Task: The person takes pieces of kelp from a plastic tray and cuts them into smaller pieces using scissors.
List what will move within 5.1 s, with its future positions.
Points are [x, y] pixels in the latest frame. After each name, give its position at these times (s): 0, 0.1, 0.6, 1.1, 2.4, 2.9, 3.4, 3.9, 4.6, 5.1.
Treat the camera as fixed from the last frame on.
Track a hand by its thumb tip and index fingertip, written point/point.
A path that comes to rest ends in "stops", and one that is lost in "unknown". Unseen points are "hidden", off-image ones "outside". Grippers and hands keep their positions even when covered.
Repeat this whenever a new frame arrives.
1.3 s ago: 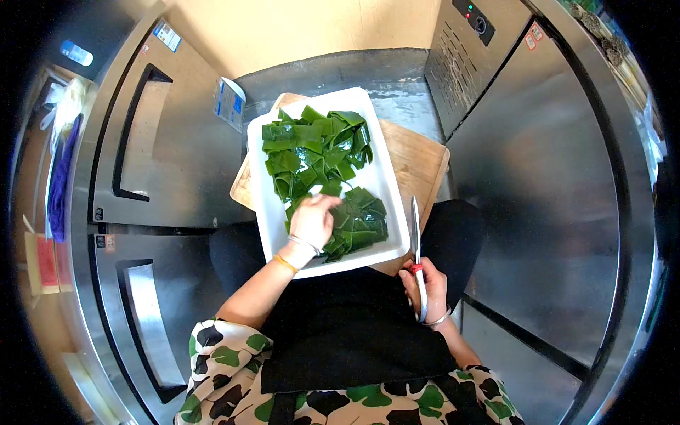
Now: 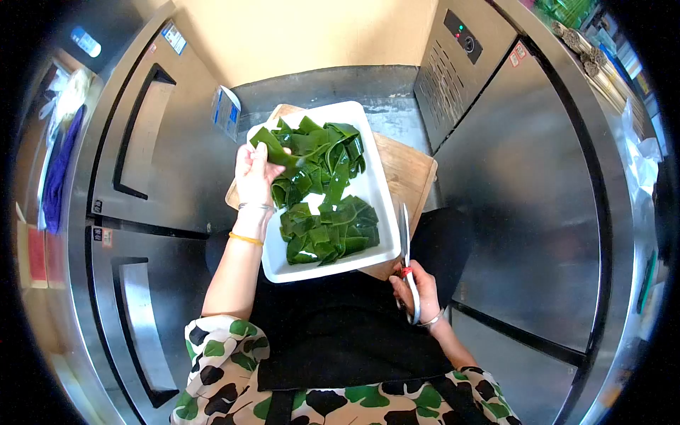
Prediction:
red and white scissors: [406, 268] [403, 269] [368, 274] [368, 268] [351, 278] [351, 271] [374, 278] [384, 273] [356, 270] [351, 270]
green kelp strip: [276, 150] [289, 171] [312, 221] [324, 221] [308, 212] [318, 235] hidden hidden hidden hidden
green kelp strip: hidden hidden hidden hidden hidden hidden hidden [337, 167] [301, 188] [308, 218]
left hand: [263, 144]/[264, 143] [269, 160]/[272, 160] [320, 218]/[324, 210] [323, 232]/[323, 222] [296, 219]/[290, 203] [319, 244]/[315, 226] [336, 250]/[346, 240] [339, 182]/[335, 166] [303, 206]/[311, 193] [312, 218]/[314, 210]
right hand: [390, 280]/[398, 273] [386, 284]/[393, 274] [356, 293]/[365, 276] [355, 288]/[364, 279] [340, 294]/[348, 286] [338, 284]/[351, 284] [357, 289]/[369, 286] [369, 283]/[379, 279] [346, 284]/[348, 279] [338, 289]/[348, 274]

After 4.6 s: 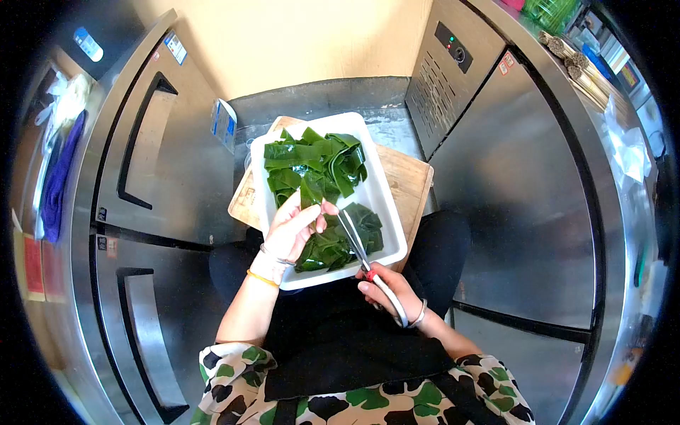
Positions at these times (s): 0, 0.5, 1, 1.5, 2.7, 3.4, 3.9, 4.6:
green kelp strip: [314, 193] [321, 223] [333, 236] [339, 241] [332, 243] [330, 245] [334, 211] [340, 225]
left hand: [317, 211]/[324, 199] [326, 223]/[326, 215] [336, 241]/[331, 221] [342, 242]/[337, 225] [339, 238]/[339, 230] [338, 243]/[335, 241] [328, 218]/[324, 208] [341, 234]/[334, 230]
right hand: [360, 285]/[360, 281] [353, 290]/[360, 276] [355, 290]/[367, 279] [361, 290]/[375, 285] [361, 289]/[372, 287] [366, 293]/[376, 283] [353, 291]/[365, 282] [355, 287]/[368, 282]

